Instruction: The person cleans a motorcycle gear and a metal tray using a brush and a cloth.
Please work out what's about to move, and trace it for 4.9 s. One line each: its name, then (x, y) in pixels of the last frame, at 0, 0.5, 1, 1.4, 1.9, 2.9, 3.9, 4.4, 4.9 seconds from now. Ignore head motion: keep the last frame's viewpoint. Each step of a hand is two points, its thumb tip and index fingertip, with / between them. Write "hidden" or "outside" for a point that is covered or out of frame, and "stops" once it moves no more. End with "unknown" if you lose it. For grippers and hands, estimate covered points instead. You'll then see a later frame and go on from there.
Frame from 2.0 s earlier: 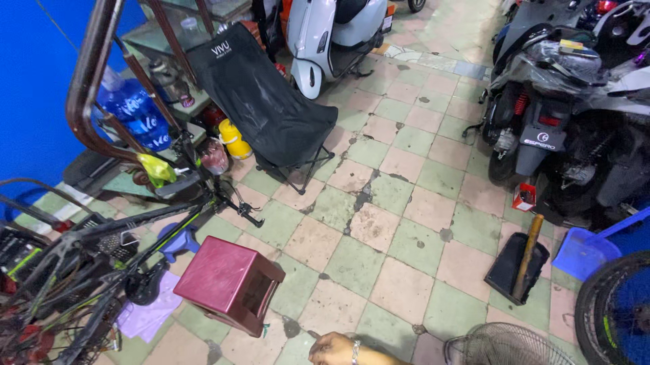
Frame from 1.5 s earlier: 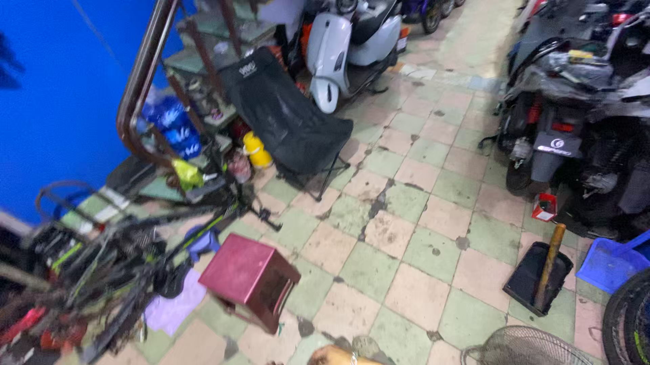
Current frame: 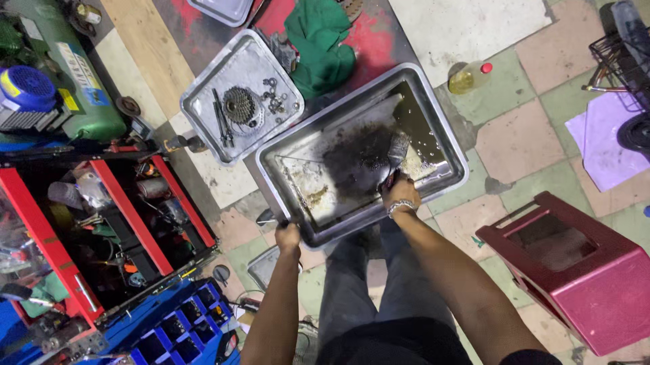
large stained metal tray: (363, 157) (367, 158) (363, 176) (363, 205) (391, 286) (353, 183) (356, 199) (393, 324) (391, 257)
black-handled paintbrush: (394, 162) (400, 166) (434, 198) (434, 221) (490, 309) (412, 157) (416, 174) (490, 296) (476, 272)
left hand: (295, 219)/(294, 216) (302, 226)/(303, 225) (303, 239)/(306, 238) (304, 268)/(307, 267) (326, 337)/(331, 331) (313, 217)/(312, 223) (319, 236)/(322, 238) outside/(336, 348) (329, 309)/(321, 288)
right hand: (382, 188)/(399, 184) (384, 183)/(403, 183) (414, 216)/(411, 215) (410, 233)/(409, 245) (464, 309)/(467, 322) (400, 166)/(400, 171) (408, 178)/(406, 187) (474, 313)/(471, 321) (459, 288)/(451, 288)

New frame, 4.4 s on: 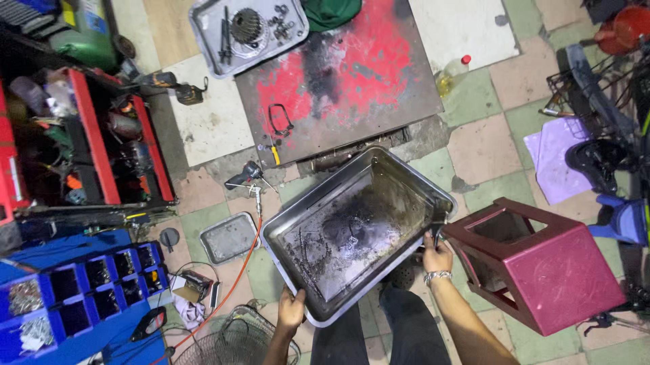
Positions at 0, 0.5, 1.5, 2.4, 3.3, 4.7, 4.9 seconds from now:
large stained metal tray: (357, 233) (362, 164) (349, 135) (335, 129) (335, 129) (371, 122) (401, 150)
black-handled paintbrush: (437, 223) (435, 185) (414, 174) (302, 181) (329, 125) stops
green cloth: (331, 12) (331, 12) (331, 12) (331, 12) (287, 21) (307, 180) (332, 189)
black U-shaped metal part: (279, 120) (279, 120) (247, 174) (183, 117) (306, 64) stops
left hand: (302, 288)/(299, 274) (297, 229)/(290, 213) (243, 179)/(237, 182) (190, 130)/(186, 131) (224, 178)/(228, 176) (296, 181)/(294, 172) (317, 185)/(320, 176)
right hand: (424, 235)/(420, 244) (415, 198)/(408, 202) (392, 183)/(389, 187) (291, 190)/(301, 188) (269, 63)/(272, 50) (358, 199)/(356, 196) (397, 225)/(395, 226)

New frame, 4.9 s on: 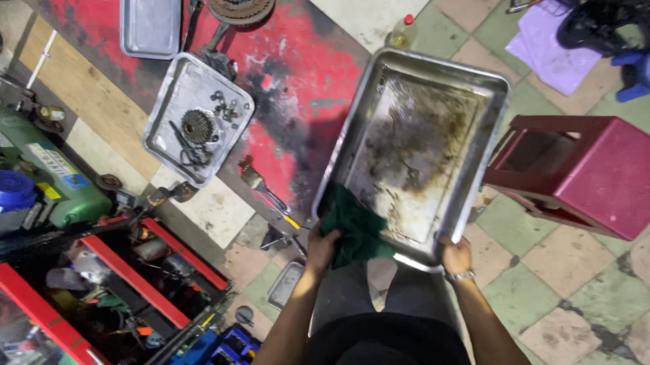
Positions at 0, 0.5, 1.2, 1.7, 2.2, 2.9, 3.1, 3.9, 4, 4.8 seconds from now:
large stained metal tray: (413, 157) (469, 182) (453, 182) (458, 195) (460, 198) (532, 202) (577, 202) (454, 138) (426, 135) (407, 101)
green cloth: (353, 228) (432, 240) (439, 251) (438, 254) (438, 250) (465, 255) (471, 252) (407, 156) (396, 149) (376, 5)
left hand: (337, 231)/(336, 217) (406, 236)/(395, 220) (421, 247)/(406, 239) (415, 244)/(401, 238) (419, 242)/(401, 233) (433, 242)/(423, 231) (429, 237)/(421, 226) (405, 190)/(392, 172) (411, 184)/(387, 165) (386, 51)/(367, 43)
right hand: (442, 235)/(439, 236) (504, 236)/(508, 237) (480, 188)/(488, 188) (483, 194)/(492, 198) (485, 196)/(497, 201) (566, 235)/(578, 242) (609, 278)/(620, 273) (504, 201)/(504, 198) (478, 189)/(478, 188) (440, 159)/(445, 164)

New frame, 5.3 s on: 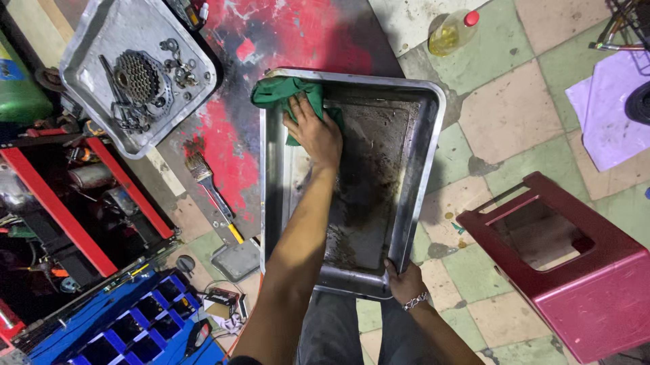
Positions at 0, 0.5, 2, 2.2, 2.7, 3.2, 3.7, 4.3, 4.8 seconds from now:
large stained metal tray: (350, 182) (351, 176) (337, 184) (349, 181) (350, 182) (352, 183) (336, 185) (341, 190) (354, 180)
green cloth: (292, 99) (406, 108) (391, 183) (396, 239) (354, 208) (358, 206) (360, 160) (319, 137) (339, 228)
left hand: (324, 113)/(299, 93) (410, 144)/(412, 118) (382, 208)/(395, 185) (390, 267)/(399, 244) (349, 219)/(342, 194) (348, 218)/(348, 196) (349, 182)/(363, 160) (305, 162)/(316, 139) (327, 250)/(340, 236)
right hand: (385, 263)/(390, 264) (389, 258)/(396, 261) (393, 256)/(400, 261) (415, 247)/(411, 251) (426, 241)/(421, 262) (426, 243)/(419, 261) (417, 245)/(412, 261) (423, 249)/(411, 255) (427, 238)/(416, 246)

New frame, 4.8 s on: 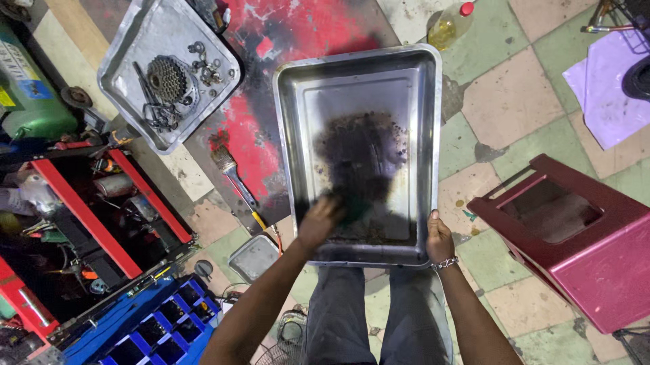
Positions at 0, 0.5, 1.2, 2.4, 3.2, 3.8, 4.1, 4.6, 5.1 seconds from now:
large stained metal tray: (361, 159) (359, 155) (358, 158) (330, 162) (346, 147) (354, 143) (359, 142) (360, 152) (360, 150)
green cloth: (345, 207) (307, 76) (419, 31) (284, 215) (390, 241) (351, 220) (342, 217) (339, 210) (352, 202)
left hand: (334, 228)/(347, 215) (299, 97)/(291, 69) (396, 48)/(416, 22) (301, 231)/(293, 226) (386, 245)/(383, 239) (344, 237)/(329, 232) (341, 231)/(338, 227) (319, 265)/(313, 259) (334, 205)/(318, 192)
right hand: (433, 215)/(423, 223) (431, 211)/(428, 228) (431, 205)/(431, 221) (404, 217)/(403, 226) (410, 202)/(410, 206) (425, 201)/(420, 196) (427, 199)/(423, 205) (429, 199)/(425, 223) (433, 204)/(430, 215)

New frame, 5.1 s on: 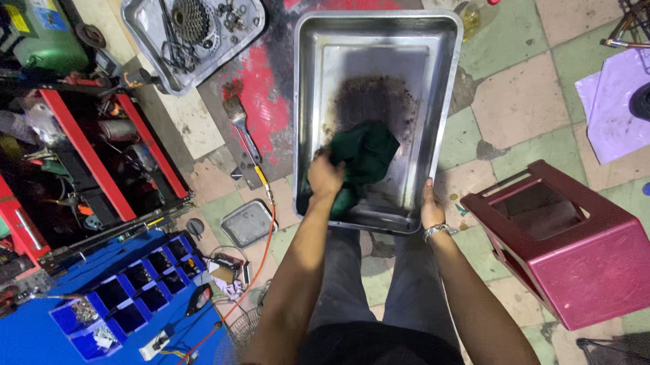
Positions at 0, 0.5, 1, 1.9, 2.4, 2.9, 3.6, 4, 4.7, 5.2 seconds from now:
large stained metal tray: (373, 122) (376, 123) (367, 119) (356, 127) (342, 123) (351, 122) (356, 121) (355, 114) (374, 123) (395, 143)
green cloth: (361, 162) (356, 171) (345, 171) (344, 140) (401, 143) (396, 213) (386, 133) (389, 213) (317, 210) (349, 193)
left hand: (343, 162)/(329, 146) (349, 183)/(353, 168) (343, 199)/(337, 180) (340, 165)/(338, 145) (401, 160)/(409, 137) (407, 234)/(406, 224) (369, 127)/(367, 120) (393, 225)/(397, 214) (336, 227)/(331, 214) (342, 174)/(350, 173)
right hand: (432, 183)/(424, 196) (434, 184)/(427, 190) (426, 179)/(416, 195) (431, 190)/(412, 188) (427, 186)/(414, 185) (431, 182)/(419, 183) (433, 181)/(423, 182) (424, 178)/(411, 179) (447, 176)/(439, 179) (438, 194)/(445, 179)

